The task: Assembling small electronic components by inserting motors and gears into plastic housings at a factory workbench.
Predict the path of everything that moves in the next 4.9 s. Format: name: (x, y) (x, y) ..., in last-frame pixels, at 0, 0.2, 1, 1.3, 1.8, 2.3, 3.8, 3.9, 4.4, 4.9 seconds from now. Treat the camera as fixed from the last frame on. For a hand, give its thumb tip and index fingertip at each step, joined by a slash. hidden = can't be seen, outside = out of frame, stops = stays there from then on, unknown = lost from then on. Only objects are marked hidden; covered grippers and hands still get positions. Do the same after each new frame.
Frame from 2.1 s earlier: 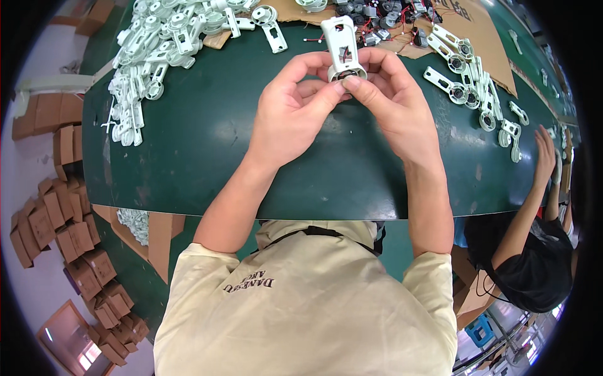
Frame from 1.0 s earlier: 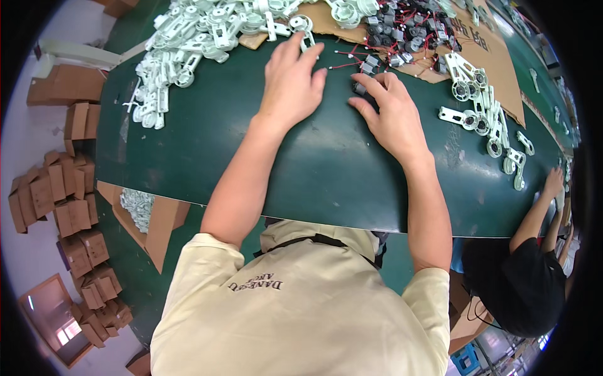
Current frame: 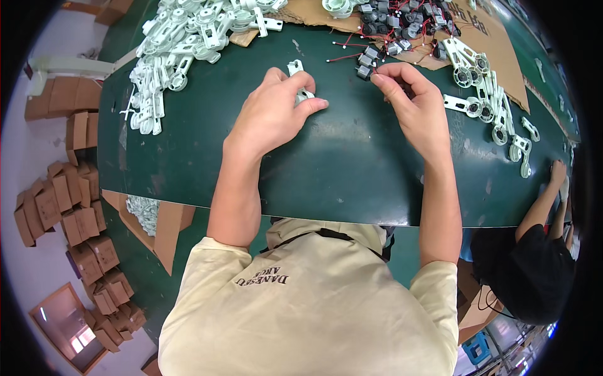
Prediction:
white plastic housing: (299, 79) (303, 66) (366, 62) (362, 59) (366, 61) (362, 63) (361, 60) (358, 59) (347, 59) (350, 60)
small motor with red wires: (403, 88) (401, 92) (401, 98) (401, 99) (404, 100) (403, 101) (372, 84) (369, 86) (353, 83) (354, 83)
left hand: (321, 104)/(308, 91) (317, 91)/(308, 77) (362, 94)/(359, 68) (364, 94)/(360, 66) (364, 95)/(363, 65) (364, 88)/(362, 69) (359, 80)/(365, 69) (361, 81)/(365, 67) (362, 89)/(364, 64) (362, 83)/(364, 70)
right hand: (379, 78)/(378, 75) (372, 81)/(371, 76) (373, 85)/(371, 88) (373, 86)/(369, 85) (376, 83)/(372, 87) (374, 83)/(376, 84) (370, 93)/(379, 77) (368, 94)/(379, 75) (369, 94)/(371, 75) (371, 82)/(371, 75)

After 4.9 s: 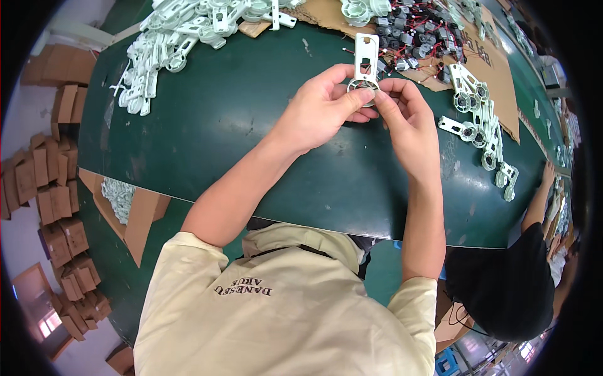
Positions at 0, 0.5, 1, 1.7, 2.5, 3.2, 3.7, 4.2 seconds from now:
white plastic housing: (365, 68) (379, 75) (380, 72) (385, 74) (455, 96) stops
small motor with red wires: (364, 91) (370, 97) (371, 95) (380, 98) (464, 107) stops
left hand: (370, 93)/(372, 81) (372, 104)/(373, 83) (369, 103)/(369, 81) (382, 115)/(373, 92) outside unknown

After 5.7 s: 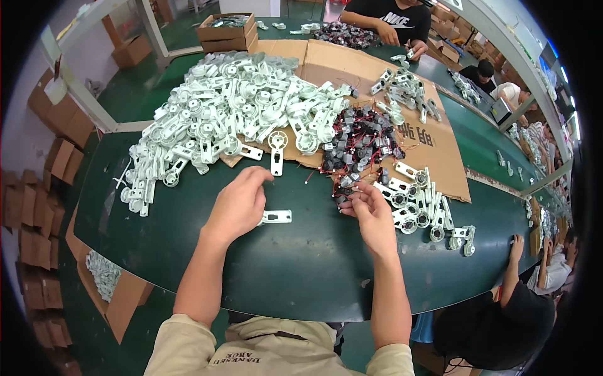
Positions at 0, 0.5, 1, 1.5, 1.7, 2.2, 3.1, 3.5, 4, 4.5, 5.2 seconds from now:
white plastic housing: (272, 217) (268, 219) (308, 192) (315, 197) (313, 197) (314, 201) (316, 200) (309, 196) (294, 192) (316, 196) (312, 193)
small motor with red wires: (347, 207) (348, 208) (349, 226) (346, 229) (349, 230) (348, 230) (351, 230) (344, 227) (328, 223) (326, 212) (314, 210)
left hand: (261, 188)/(267, 181) (258, 223)/(258, 202) (301, 200)/(318, 191) (311, 213)/(315, 195) (313, 215)/(315, 194) (318, 218)/(315, 198) (317, 221)/(317, 204) (312, 215)/(311, 200) (299, 204)/(297, 193) (313, 216)/(313, 201) (315, 217)/(321, 200)
right hand: (357, 200)/(355, 185) (343, 204)/(343, 199) (330, 215)/(336, 211) (328, 218)/(338, 214) (329, 216)/(336, 215) (330, 219)/(331, 215) (329, 219)/(332, 214) (323, 221)/(327, 211) (321, 230)/(326, 216) (324, 222)/(329, 207) (319, 225)/(328, 208)

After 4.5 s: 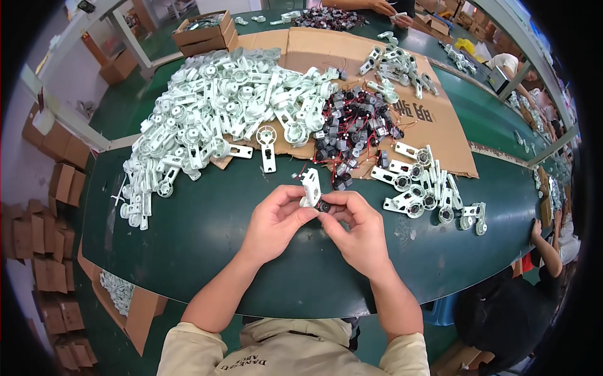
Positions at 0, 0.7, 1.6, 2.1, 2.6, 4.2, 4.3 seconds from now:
white plastic housing: (311, 190) (306, 187) (310, 192) (312, 187) (323, 191) (413, 153) (413, 153)
small motor with red wires: (323, 206) (310, 205) (312, 209) (312, 205) (320, 207) (424, 156) (424, 156)
left hand: (310, 211)/(309, 195) (312, 212)/(318, 193) (312, 215)/(314, 195) (312, 209)/(315, 190) (315, 216)/(317, 193) (275, 162)/(270, 144) (274, 166)/(271, 150)
right hand: (322, 216)/(326, 201) (318, 220)/(326, 201) (322, 211)/(322, 201) (324, 209)/(324, 200) (326, 204)/(329, 197) (395, 176)/(401, 164) (374, 181)/(377, 170)

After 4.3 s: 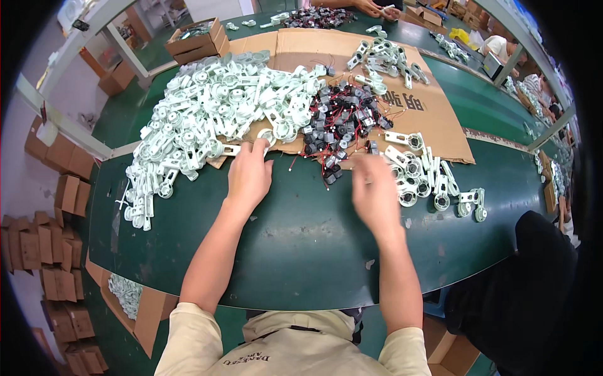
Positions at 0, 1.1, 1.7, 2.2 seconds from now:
white plastic housing: (264, 144) (260, 164) (270, 163) (294, 174)
small motor with red wires: (335, 171) (331, 202) (341, 184) (334, 206)
small motor with red wires: (329, 179) (324, 215) (324, 222) hidden
left hand: (267, 162)/(263, 147) (262, 182)/(252, 174) (267, 175)/(281, 163) (290, 189)/(303, 176)
right hand: (363, 170)/(365, 158) (331, 206)/(332, 195) (332, 187)/(334, 176) (314, 197)/(320, 196)

